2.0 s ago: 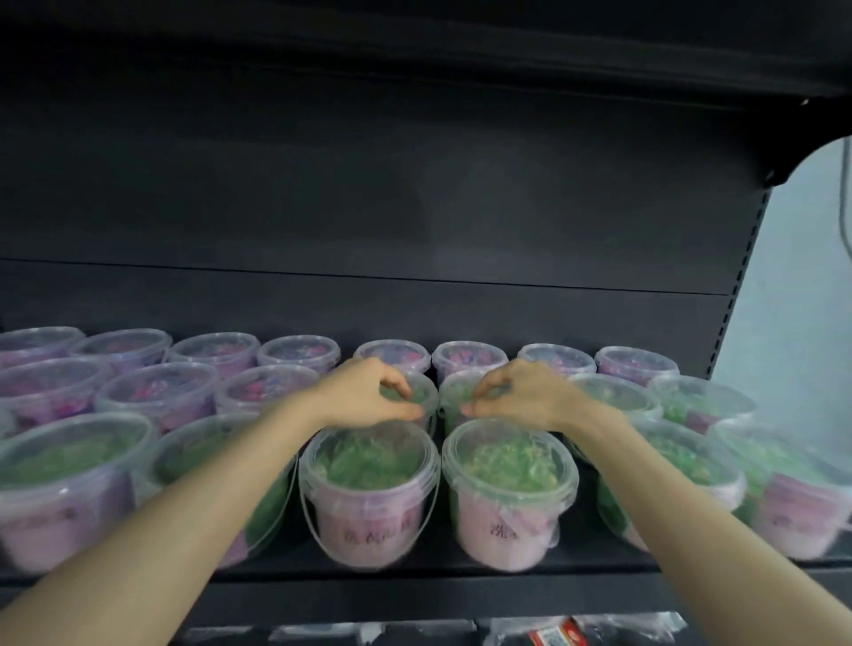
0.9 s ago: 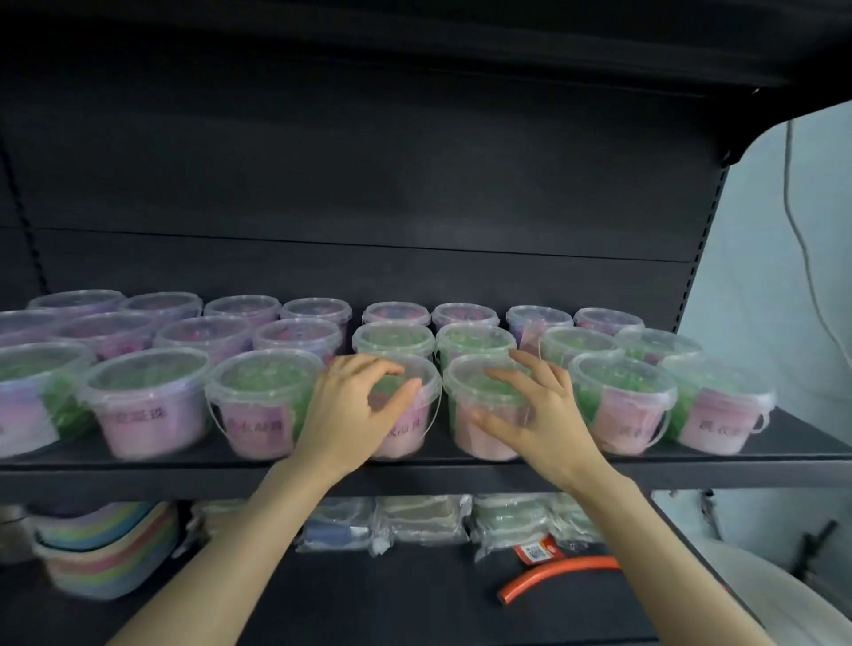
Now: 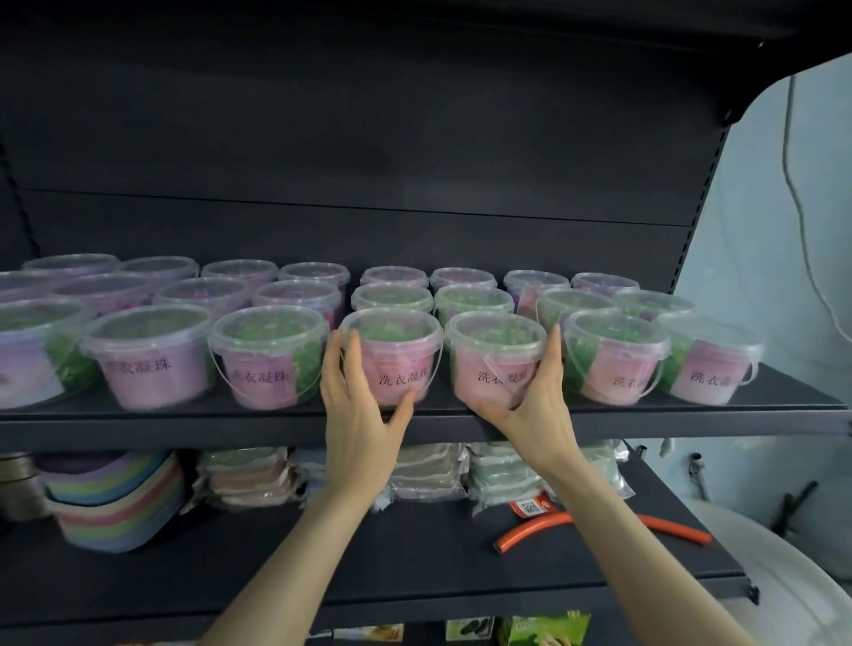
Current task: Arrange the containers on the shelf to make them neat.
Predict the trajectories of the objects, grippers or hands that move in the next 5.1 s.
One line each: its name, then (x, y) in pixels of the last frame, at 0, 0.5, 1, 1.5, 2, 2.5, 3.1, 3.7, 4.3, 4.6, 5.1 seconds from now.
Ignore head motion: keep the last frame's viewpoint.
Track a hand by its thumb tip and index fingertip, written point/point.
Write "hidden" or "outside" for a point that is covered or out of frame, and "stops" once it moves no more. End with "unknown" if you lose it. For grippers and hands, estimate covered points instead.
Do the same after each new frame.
clear tub of green laundry pods with pink label: (391, 356) (390, 356) (392, 355) (363, 347) stops
clear tub of green laundry pods with pink label: (616, 357) (616, 357) (616, 357) (616, 357) (616, 357) (616, 357) (611, 356) (600, 356) (598, 356) stops
clear tub of green laundry pods with pink label: (708, 360) (708, 360) (708, 360) (708, 360) (708, 360) (708, 360) (699, 359) (694, 358) stops
left hand: (412, 388)/(351, 326) (424, 392)/(337, 332) (423, 393)/(334, 334) (400, 460)/(382, 443) (637, 421)/(620, 402) (651, 371)/(634, 335) (644, 377)/(608, 329) (643, 387)/(571, 339) (638, 390)/(565, 336) (629, 393)/(562, 340) (633, 439)/(595, 414)
right hand: (465, 396)/(552, 319) (466, 400)/(557, 329) (465, 399)/(559, 331) (530, 439)/(536, 412) (749, 405)/(735, 409) (739, 358)/(736, 340) (695, 383)/(738, 318) (689, 393)/(740, 328) (687, 393)/(740, 328) (685, 393)/(737, 330) (724, 408)/(724, 378)

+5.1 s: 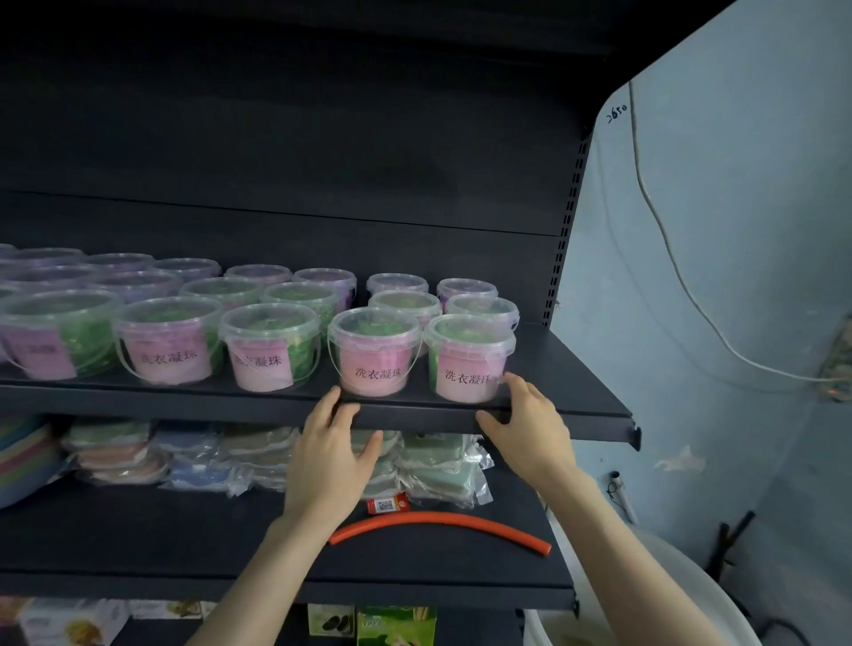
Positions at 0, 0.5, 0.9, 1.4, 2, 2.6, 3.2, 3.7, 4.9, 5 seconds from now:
clear tub of green laundry pods with pink label: (405, 305) (405, 305) (405, 305) (397, 311) (384, 310) stops
clear tub of green laundry pods with pink label: (482, 310) (482, 310) (482, 310) (472, 313) (459, 314) (455, 313) (456, 314) stops
left hand: (376, 430)/(354, 405) (398, 274)/(388, 279) (429, 294)/(416, 282) (420, 305)/(409, 294) (408, 303)/(399, 296) (406, 304)/(392, 296) (415, 301)/(384, 295) (410, 303)/(389, 297) (420, 282)/(405, 280) (419, 281)/(405, 280)
right hand: (482, 407)/(499, 379) (478, 289)/(483, 288) (459, 291)/(473, 287) (444, 300)/(458, 298) (436, 298)/(452, 306) (427, 298)/(450, 307) (431, 297)/(452, 300) (428, 301)/(452, 303) (426, 282)/(458, 283) (423, 282)/(457, 283)

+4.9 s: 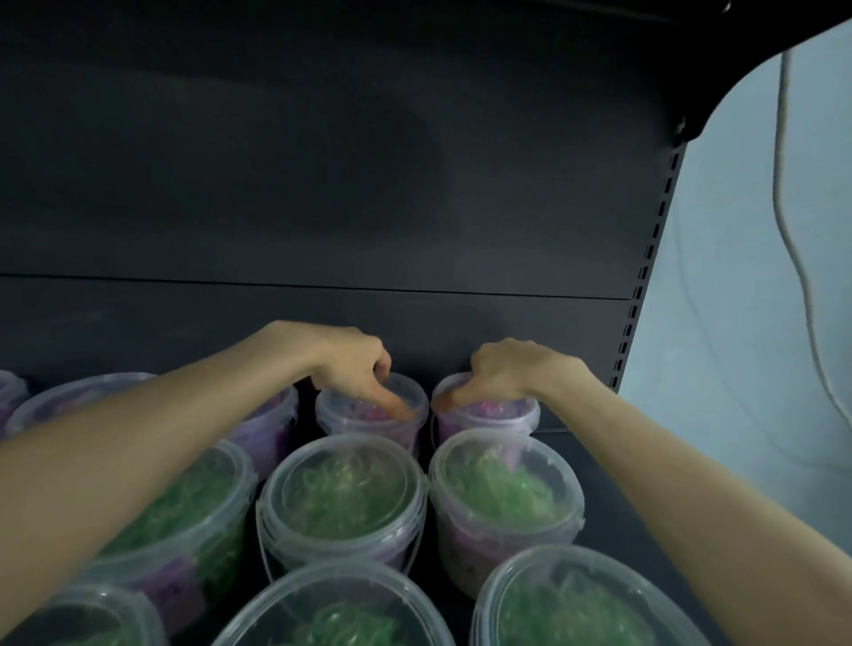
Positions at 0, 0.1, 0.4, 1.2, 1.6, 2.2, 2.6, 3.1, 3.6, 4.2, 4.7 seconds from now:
left hand: (422, 418)/(387, 390) (419, 416)/(386, 389) (407, 419)/(384, 388) (402, 420)/(379, 386) (404, 419)/(377, 388) (395, 420)/(373, 385) (394, 421)/(374, 391) (393, 424)/(375, 391) (397, 419)/(377, 393) (399, 417)/(381, 386) (402, 418)/(374, 418)
right hand: (429, 404)/(482, 393) (424, 404)/(479, 391) (430, 405)/(473, 401) (436, 411)/(449, 389) (437, 416)/(459, 393) (425, 409)/(477, 400) (427, 407)/(483, 401) (430, 413)/(487, 397) (433, 413)/(461, 396) (438, 416)/(460, 400) (457, 412)/(477, 423)

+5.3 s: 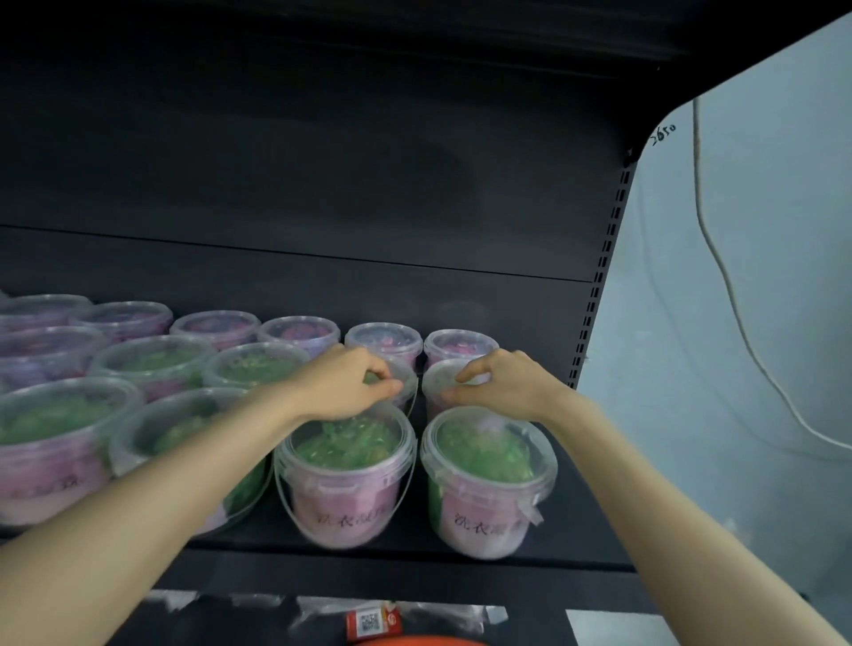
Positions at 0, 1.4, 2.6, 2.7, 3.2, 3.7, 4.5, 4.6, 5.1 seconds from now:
clear tub of green laundry pods with pink label: (193, 453) (193, 453) (193, 453) (193, 453) (193, 453) (193, 453) (225, 455) (222, 456) (201, 461)
clear tub of green laundry pods with pink label: (345, 473) (360, 465) (356, 471) (356, 470) (364, 472) stops
left hand: (402, 379)/(394, 388) (384, 530)/(283, 435) (379, 543)/(278, 447) (362, 553)/(281, 464) (193, 618)/(188, 610) outside (51, 501)/(47, 440) (50, 500)/(46, 439) (27, 491)/(46, 418)
right hand: (442, 389)/(448, 375) (436, 538)/(562, 432) (441, 540)/(572, 441) (449, 557)/(575, 460) (376, 616)/(395, 586) (135, 499)/(182, 450) (142, 486)/(200, 419) (143, 487)/(200, 420) (136, 492)/(193, 415)

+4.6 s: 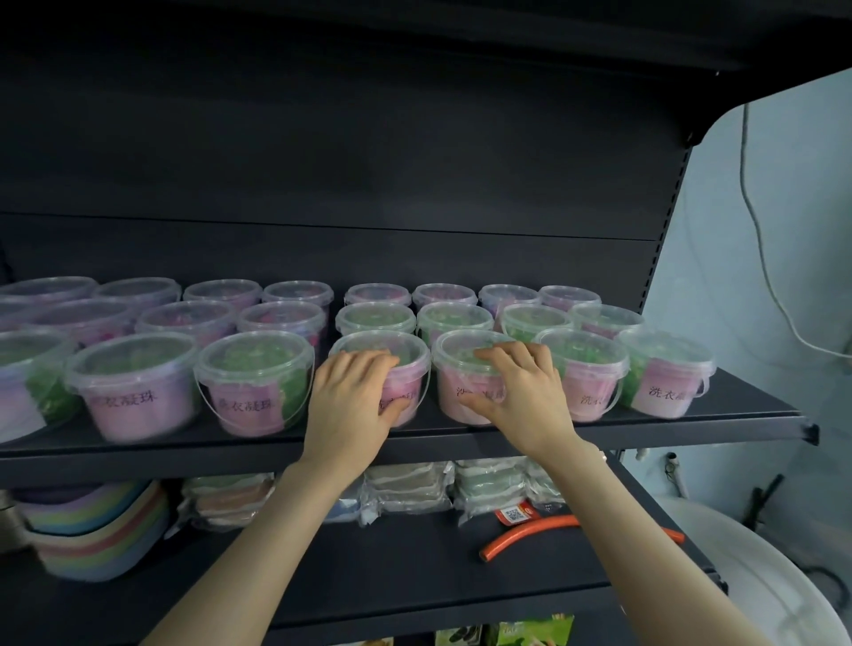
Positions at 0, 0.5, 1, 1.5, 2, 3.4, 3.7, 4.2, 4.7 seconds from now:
left hand: (400, 406)/(390, 366) (401, 397)/(391, 351) (407, 311)/(396, 312) (412, 314)/(409, 316) (406, 308)/(404, 317) (263, 397)/(258, 361) (268, 402)/(263, 369) (177, 410)/(153, 354) (148, 419)/(149, 368)
right hand: (461, 392)/(478, 347) (463, 393)/(477, 342) (454, 314)/(460, 308) (440, 314)/(442, 311) (449, 320)/(455, 305) (347, 382)/(347, 355) (355, 377)/(352, 362) (254, 406)/(266, 356) (237, 397)/(246, 363)

